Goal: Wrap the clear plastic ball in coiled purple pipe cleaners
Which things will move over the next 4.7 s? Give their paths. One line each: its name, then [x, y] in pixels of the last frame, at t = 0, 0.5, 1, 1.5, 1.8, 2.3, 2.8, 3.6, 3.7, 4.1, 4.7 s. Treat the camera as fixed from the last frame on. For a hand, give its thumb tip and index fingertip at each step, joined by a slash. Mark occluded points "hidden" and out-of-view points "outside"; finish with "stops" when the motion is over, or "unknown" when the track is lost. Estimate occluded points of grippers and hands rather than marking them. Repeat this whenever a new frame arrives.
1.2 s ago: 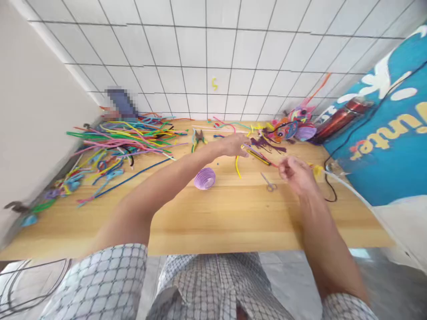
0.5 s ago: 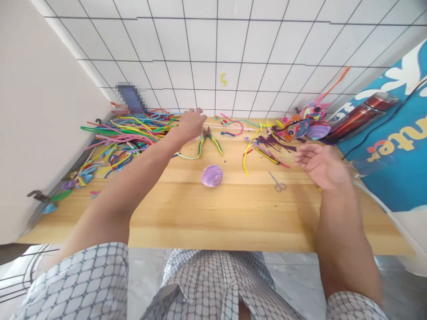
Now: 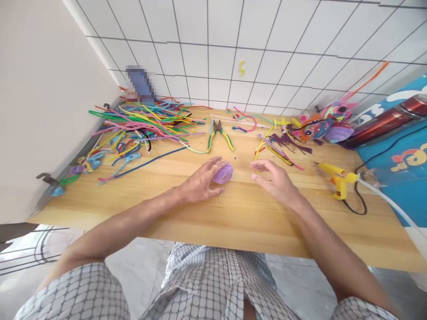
left hand: [223, 190]/[228, 164] [227, 178]/[226, 156] [227, 177]/[226, 155] unknown
right hand: [252, 175]/[250, 166] [233, 170]/[231, 161] [241, 154]/[242, 156] unknown

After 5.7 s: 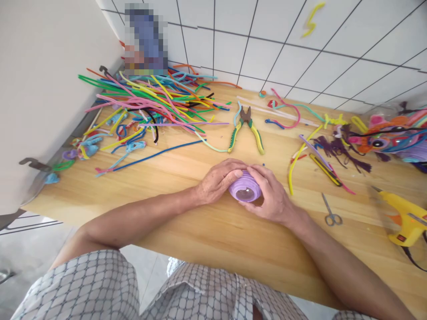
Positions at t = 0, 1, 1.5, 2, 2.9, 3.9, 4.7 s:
clear plastic ball wrapped in purple coils: [245, 188] [253, 176] [252, 173] [250, 172] [250, 172] [247, 171] [244, 174]
left hand: [241, 172]/[249, 172] [241, 173]/[249, 163] [253, 188]/[244, 203] [253, 190]/[247, 205] [254, 188]/[247, 205] [236, 172]/[241, 161] [242, 180]/[245, 159]
right hand: [240, 198]/[248, 167] [253, 189]/[258, 162] [254, 188]/[254, 187] [253, 188]/[250, 184] [257, 189]/[251, 186] [259, 177]/[256, 161] [257, 180]/[253, 165]

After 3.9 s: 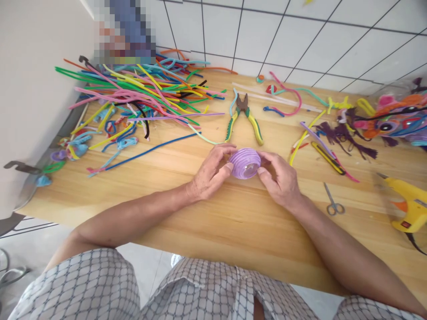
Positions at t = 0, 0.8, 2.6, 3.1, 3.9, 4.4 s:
clear plastic ball wrapped in purple coils: [245, 164] [241, 166] [244, 172] stops
yellow hot glue gun: [411, 202] [411, 202] [406, 169] [304, 176] [295, 185] [307, 191]
left hand: [233, 165]/[238, 153] [239, 173]/[242, 151] [247, 187]/[250, 157] [249, 194]/[251, 159] [247, 192]/[249, 160] [251, 196]/[255, 159]
right hand: [258, 169]/[254, 153] [255, 172]/[251, 156] [368, 176]/[363, 174] [278, 175]/[286, 168] [282, 184]/[286, 173] [279, 182]/[292, 175]

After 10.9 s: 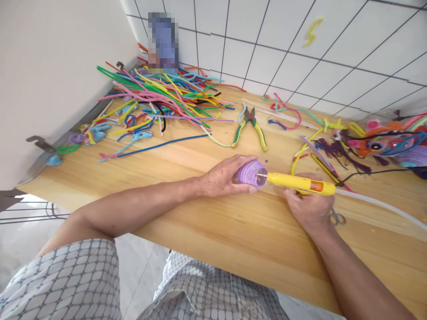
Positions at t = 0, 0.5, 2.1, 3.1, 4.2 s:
yellow hot glue gun: [302, 184] [301, 183] [425, 208] [424, 214] [424, 214]
long purple pipe cleaner: [199, 119] [199, 119] [199, 119] [199, 119] [225, 109]
right hand: [288, 186]/[292, 183] [290, 186]/[290, 181] [400, 208]/[412, 211] [291, 159]/[295, 169] [242, 120]/[246, 123]

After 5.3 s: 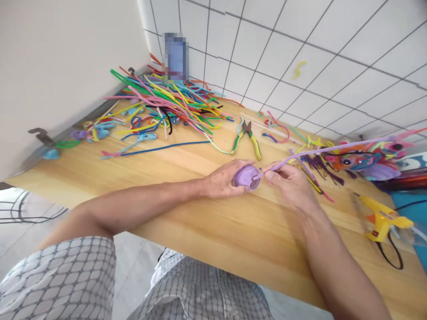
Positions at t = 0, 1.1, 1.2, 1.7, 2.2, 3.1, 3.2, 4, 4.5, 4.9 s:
long purple pipe cleaner: [334, 148] [311, 144] [315, 140] [310, 142] [310, 142] [308, 145] [312, 143] [316, 143] [320, 140] [319, 142]
right hand: [261, 172]/[262, 172] [253, 177]/[256, 176] stops

